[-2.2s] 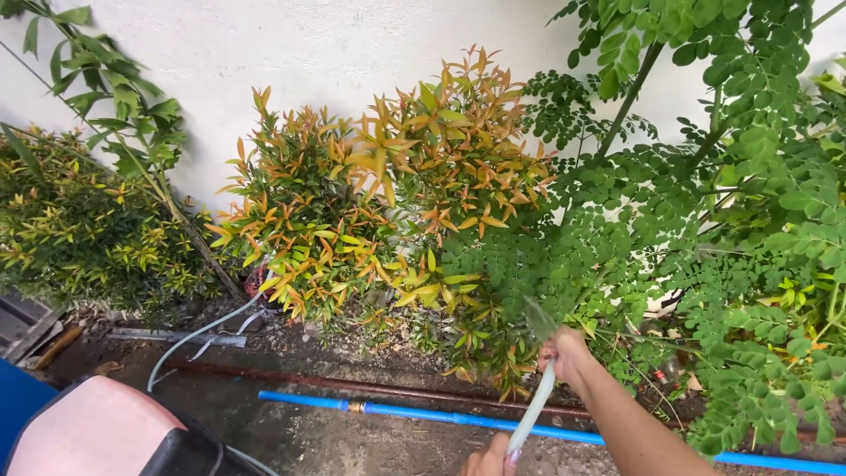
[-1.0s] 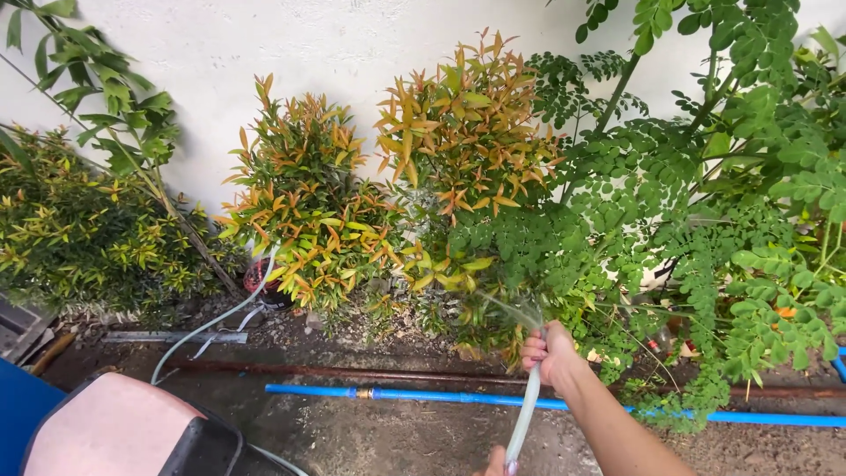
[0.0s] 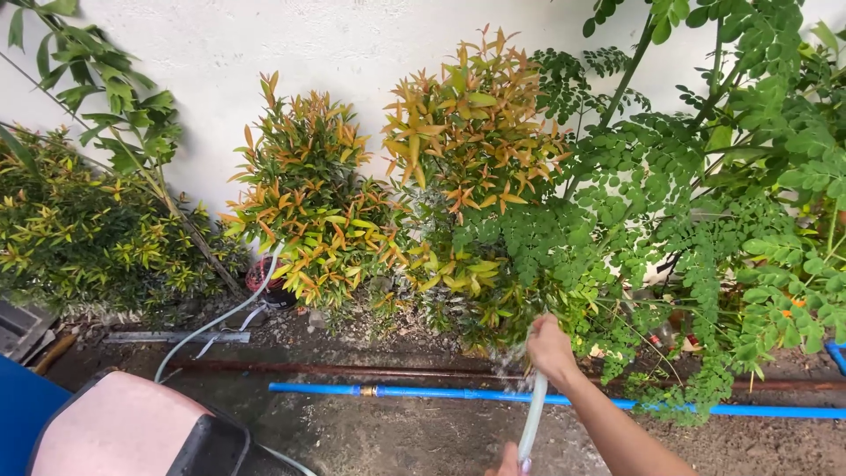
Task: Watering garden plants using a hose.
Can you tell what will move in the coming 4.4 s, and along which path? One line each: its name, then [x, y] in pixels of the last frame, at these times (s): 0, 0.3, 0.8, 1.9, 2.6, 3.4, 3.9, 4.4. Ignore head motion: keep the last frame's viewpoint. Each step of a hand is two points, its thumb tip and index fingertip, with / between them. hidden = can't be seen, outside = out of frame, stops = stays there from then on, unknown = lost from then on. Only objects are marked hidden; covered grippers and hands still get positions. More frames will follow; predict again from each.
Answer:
pale green garden hose: [537, 403] [537, 396] [547, 385] [518, 384] [481, 396] [489, 399] [486, 401] [472, 401]
left hand: [519, 455]/[514, 446] [526, 457]/[515, 436] [532, 449]/[522, 432] [500, 443]/[501, 437] [471, 433]/[470, 433] [484, 444]/[483, 448] [485, 440]/[485, 446] [475, 445]/[479, 443]
right hand: [533, 335]/[538, 323] [540, 310]/[533, 305] [564, 303]/[537, 313] [541, 305]/[537, 318] [507, 316]/[497, 327] [509, 316]/[496, 331] [504, 312]/[495, 328] [473, 311]/[466, 326]

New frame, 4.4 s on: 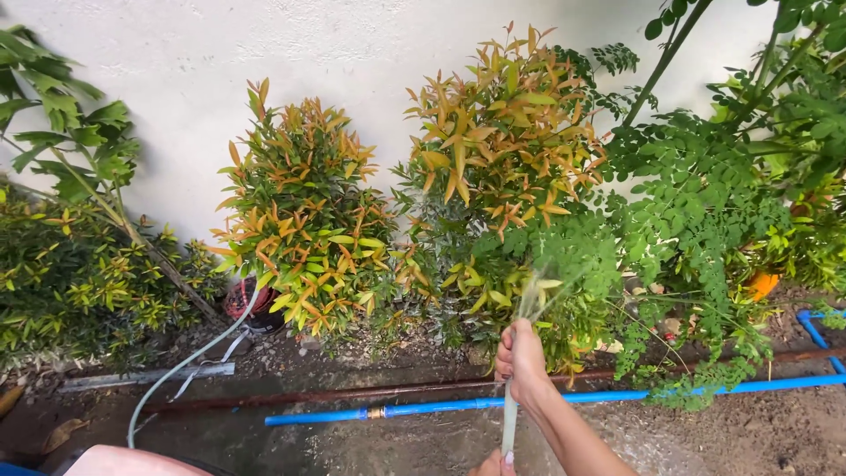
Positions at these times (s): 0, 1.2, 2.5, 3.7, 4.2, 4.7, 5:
pale green garden hose: [510, 414] [510, 385] [492, 374] [572, 331] [506, 312] [478, 305] [483, 297]
left hand: [508, 454]/[510, 451] [482, 309]/[494, 299] [458, 325]/[488, 331] [560, 371]/[566, 375] [508, 349]/[514, 356] [480, 341]/[488, 348] [484, 333]/[492, 342]
right hand: [515, 324]/[511, 342] [502, 289]/[500, 309] [478, 286]/[480, 303] [578, 250]/[580, 264] [496, 230]/[499, 243] [467, 225]/[470, 239] [478, 215]/[477, 228]

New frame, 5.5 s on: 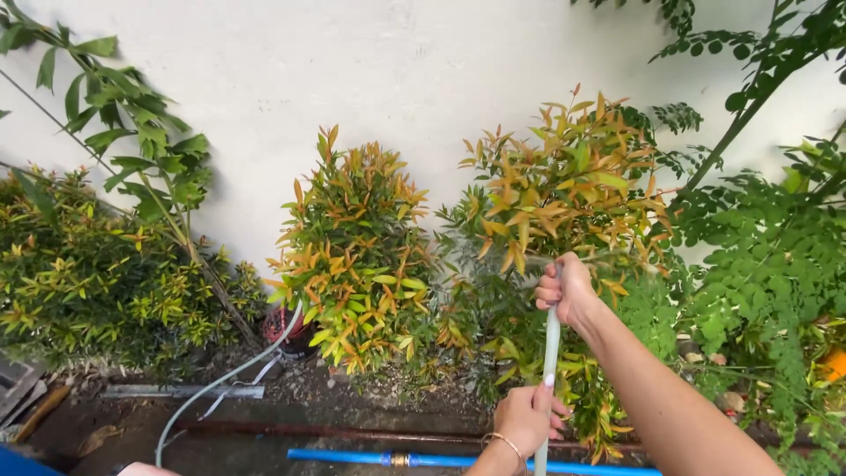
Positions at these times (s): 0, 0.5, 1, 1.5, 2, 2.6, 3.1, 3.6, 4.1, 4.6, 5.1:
pale green garden hose: [551, 345] [556, 341] [534, 344] [522, 343] [549, 348] [593, 366] [600, 419] outside outside [494, 444] [442, 420]
left hand: [549, 379]/[559, 406] [555, 377]/[565, 410] [536, 380]/[547, 407] [525, 382]/[533, 403] [545, 392]/[547, 410] [585, 412]/[595, 413] [592, 400]/[604, 430] [572, 347]/[582, 365] [523, 332]/[532, 342] [459, 309]/[465, 314] [415, 295]/[430, 303]
right hand: [555, 259]/[555, 270] [559, 261]/[562, 272] [529, 256]/[531, 275] [517, 256]/[517, 276] [555, 265]/[554, 278] [606, 266]/[604, 284] [610, 301]/[610, 321] [628, 337]/[626, 362] [561, 338]/[561, 366] [498, 312]/[495, 332] [445, 300]/[440, 319]

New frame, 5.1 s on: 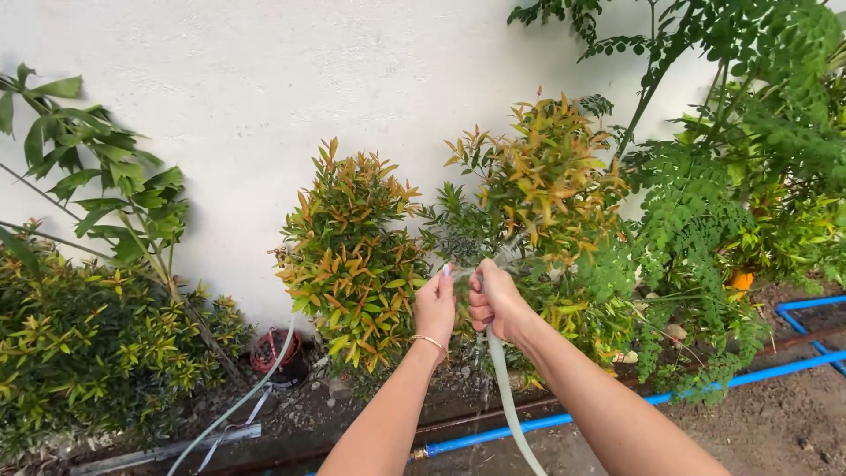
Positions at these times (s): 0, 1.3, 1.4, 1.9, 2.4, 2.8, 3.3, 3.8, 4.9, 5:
pale green garden hose: [500, 366] [481, 361] [477, 359] [470, 367] [460, 376] [459, 381] [463, 379] [486, 373] stops
left hand: [447, 274]/[457, 280] [476, 334]/[488, 360] [474, 340]/[485, 366] [466, 348]/[478, 373] [454, 352]/[467, 374] [452, 355]/[467, 378] [459, 354]/[473, 377] [485, 348]/[495, 375] stops
right hand: [478, 270]/[479, 285] [463, 280]/[472, 271] [462, 283]/[474, 280] [447, 291]/[455, 285] [433, 302]/[436, 280] [419, 310]/[421, 289] [425, 308]/[427, 289] [465, 296]/[472, 280] stops

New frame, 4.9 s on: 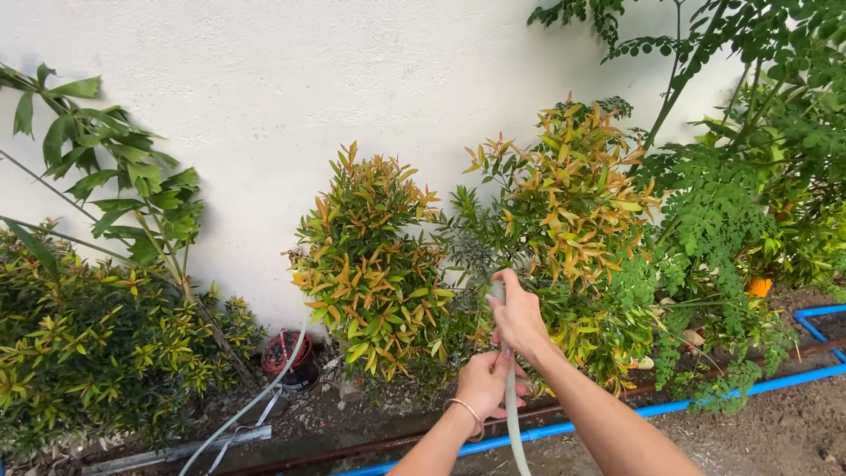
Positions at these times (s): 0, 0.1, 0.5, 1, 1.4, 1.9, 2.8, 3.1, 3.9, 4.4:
pale green garden hose: [509, 373] [508, 372] [499, 365] [495, 369] [488, 374] [487, 376] [511, 379] [528, 376] [546, 376] [553, 374]
left hand: [508, 351]/[519, 374] [504, 347]/[516, 369] [497, 342]/[508, 365] [493, 346]/[504, 369] [484, 352]/[495, 370] [482, 352]/[493, 371] [509, 357]/[518, 379] [524, 353]/[533, 371] [543, 351]/[551, 373] [550, 349]/[558, 371]
right hand: [492, 300]/[496, 280] [489, 298]/[492, 279] [477, 293]/[479, 276] [470, 300]/[471, 282] [452, 305]/[450, 285] [446, 305]/[445, 288] [478, 309]/[476, 291] [496, 306]/[493, 287] [520, 303]/[519, 285] [530, 302]/[528, 283]

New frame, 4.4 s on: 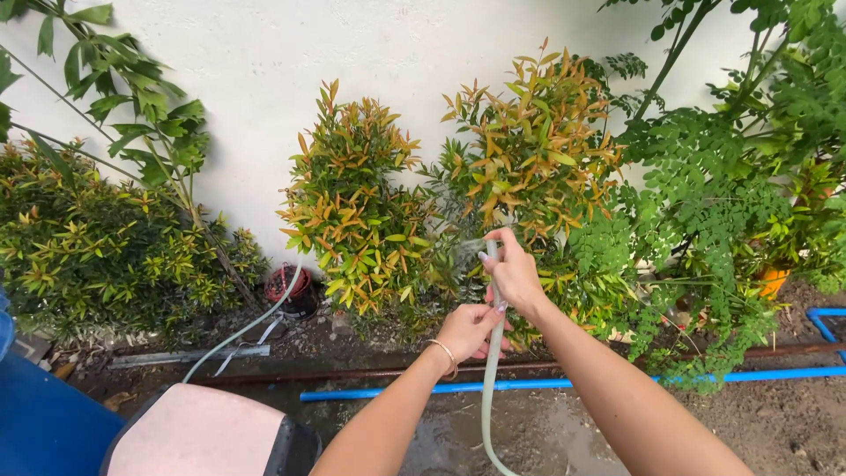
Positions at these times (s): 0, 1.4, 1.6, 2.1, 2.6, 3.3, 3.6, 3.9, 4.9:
pale green garden hose: [497, 331] [503, 325] [502, 323] [501, 327] [499, 323] [487, 315] [484, 314] [480, 315] [452, 298]
left hand: [499, 307]/[507, 330] [504, 301]/[508, 320] [503, 305]/[507, 322] [503, 306]/[507, 323] [501, 305]/[504, 321] [487, 294]/[493, 311] [484, 293]/[489, 311] [479, 292]/[484, 311] [453, 277]/[459, 295]
right hand: [484, 260]/[487, 242] [497, 253]/[500, 234] [497, 254]/[501, 235] [498, 255]/[502, 236] [496, 255]/[501, 234] [480, 245]/[483, 223] [475, 242]/[479, 224] [471, 242]/[476, 223] [440, 223]/[445, 205]

